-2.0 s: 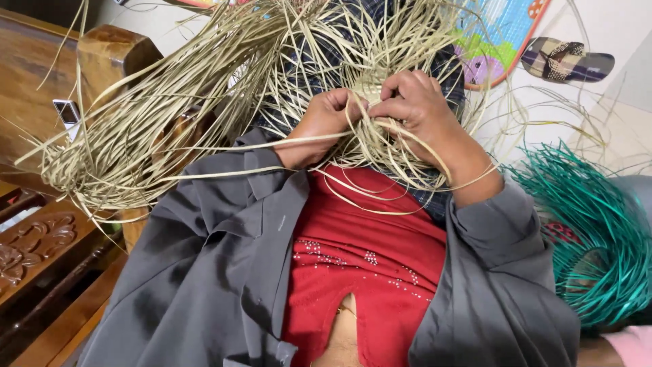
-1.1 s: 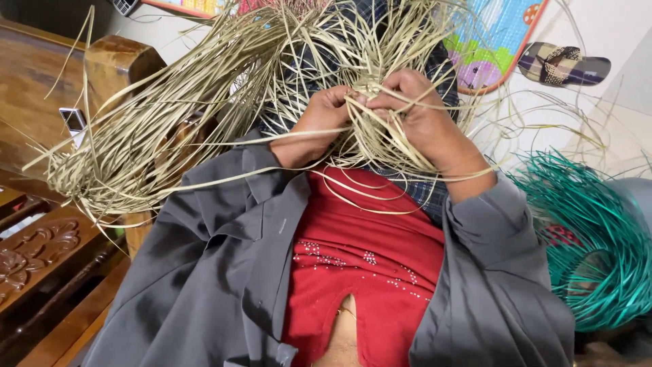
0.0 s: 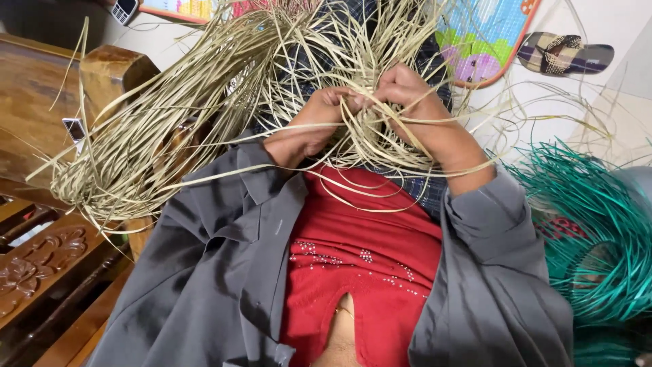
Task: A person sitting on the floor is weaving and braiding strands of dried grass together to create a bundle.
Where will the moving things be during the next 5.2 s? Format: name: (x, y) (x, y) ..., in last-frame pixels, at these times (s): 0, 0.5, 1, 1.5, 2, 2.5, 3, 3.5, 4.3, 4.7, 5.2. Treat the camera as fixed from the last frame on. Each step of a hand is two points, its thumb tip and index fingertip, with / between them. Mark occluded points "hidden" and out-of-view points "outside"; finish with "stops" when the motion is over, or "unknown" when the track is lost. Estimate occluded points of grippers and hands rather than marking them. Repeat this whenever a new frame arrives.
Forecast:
partly woven dried grass piece with loose strands: (367, 110) (369, 109) (371, 116) (366, 112) (364, 113) (364, 114) (363, 112) (363, 109) (355, 106) stops
left hand: (362, 105)/(368, 102) (367, 101)/(366, 105) (367, 109)/(367, 108) (366, 107)/(370, 106) (366, 108)/(373, 93) (365, 106)/(367, 107) (360, 108)/(366, 95) (361, 90)/(356, 102) (358, 93)/(353, 98) (344, 90)/(340, 96) (344, 94)/(341, 100)
right hand: (373, 112)/(369, 110) (376, 112)/(377, 110) (362, 86)/(362, 73) (369, 95)/(362, 91) (369, 87)/(364, 91) (371, 93)/(372, 93) (369, 100)/(368, 93) (365, 140)/(359, 89) (472, 95)/(452, 76) (632, 147)/(623, 129) (346, 121)/(359, 97)

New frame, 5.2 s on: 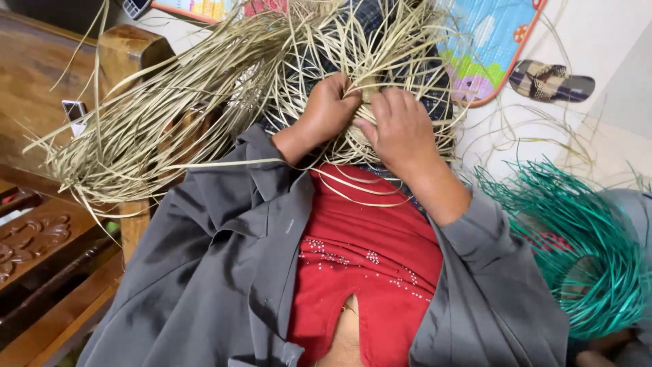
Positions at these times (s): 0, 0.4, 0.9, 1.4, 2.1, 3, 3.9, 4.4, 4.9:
left hand: (355, 95)/(351, 100) outside/(260, 5) (362, 104)/(355, 104) (371, 100)/(364, 89) (377, 109)/(378, 97) (365, 102)/(360, 105) (338, 116)/(338, 115) (339, 117)/(337, 118) (345, 122)/(348, 117)
right hand: (358, 120)/(373, 97) (360, 122)/(377, 125) (360, 131)/(373, 133) (377, 101)/(368, 89) (379, 107)/(378, 96) (294, 155)/(303, 153) (389, 126)/(378, 103) (383, 117)/(388, 101) (353, 119)/(347, 111)

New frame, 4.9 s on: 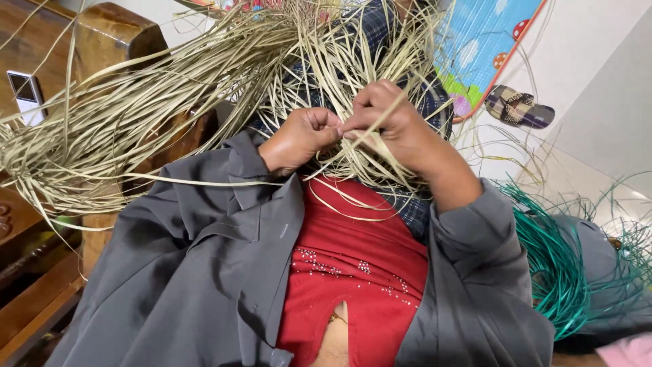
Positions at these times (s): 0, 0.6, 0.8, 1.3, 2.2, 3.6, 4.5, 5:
left hand: (342, 134)/(345, 130) (342, 137)/(347, 132) (341, 138)/(344, 139) (334, 132)/(339, 134) (341, 127)/(347, 117) (346, 114)/(343, 115) (343, 109)/(343, 115) (348, 114)/(348, 121)
right hand: (355, 134)/(350, 126) (349, 127)/(350, 125) (347, 127)/(347, 122) (348, 136)/(349, 137) (353, 136)/(355, 132) (346, 109)/(345, 102) (348, 127)/(353, 122) (344, 116)/(353, 106)

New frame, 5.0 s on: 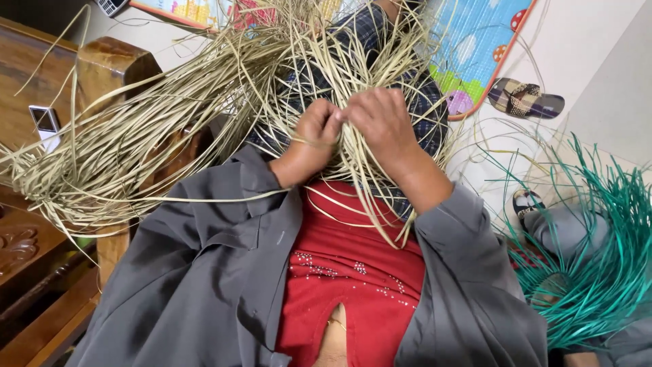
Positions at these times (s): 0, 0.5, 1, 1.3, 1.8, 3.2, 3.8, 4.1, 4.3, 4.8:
left hand: (341, 115)/(341, 122) (346, 118)/(345, 122) (346, 120)/(346, 123) (352, 122)/(350, 126) (346, 118)/(345, 124) (355, 124)/(359, 116) (357, 113)/(356, 118) (355, 122)/(358, 121) (357, 116)/(355, 119) (354, 111)/(356, 113)
right hand: (336, 118)/(344, 107) (347, 112)/(348, 108) (354, 109)/(351, 121) (352, 109)/(353, 111) (371, 123)/(361, 128) (359, 113)/(362, 109) (365, 118)/(370, 116) (363, 98)/(359, 99) (358, 115)/(363, 107) (365, 116)/(363, 118)

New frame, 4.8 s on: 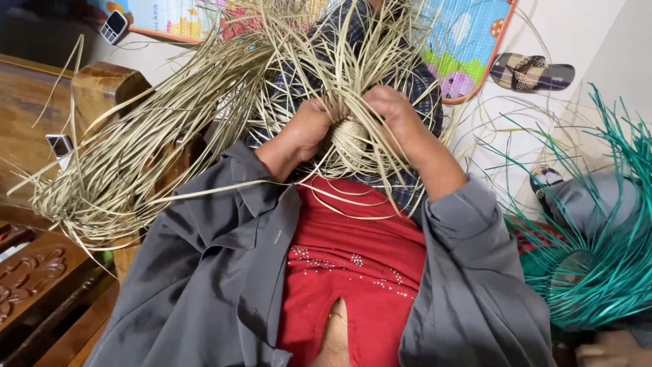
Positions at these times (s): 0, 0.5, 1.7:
right hand: (355, 110)/(355, 112) (356, 89)/(360, 92) (331, 118)/(342, 115)

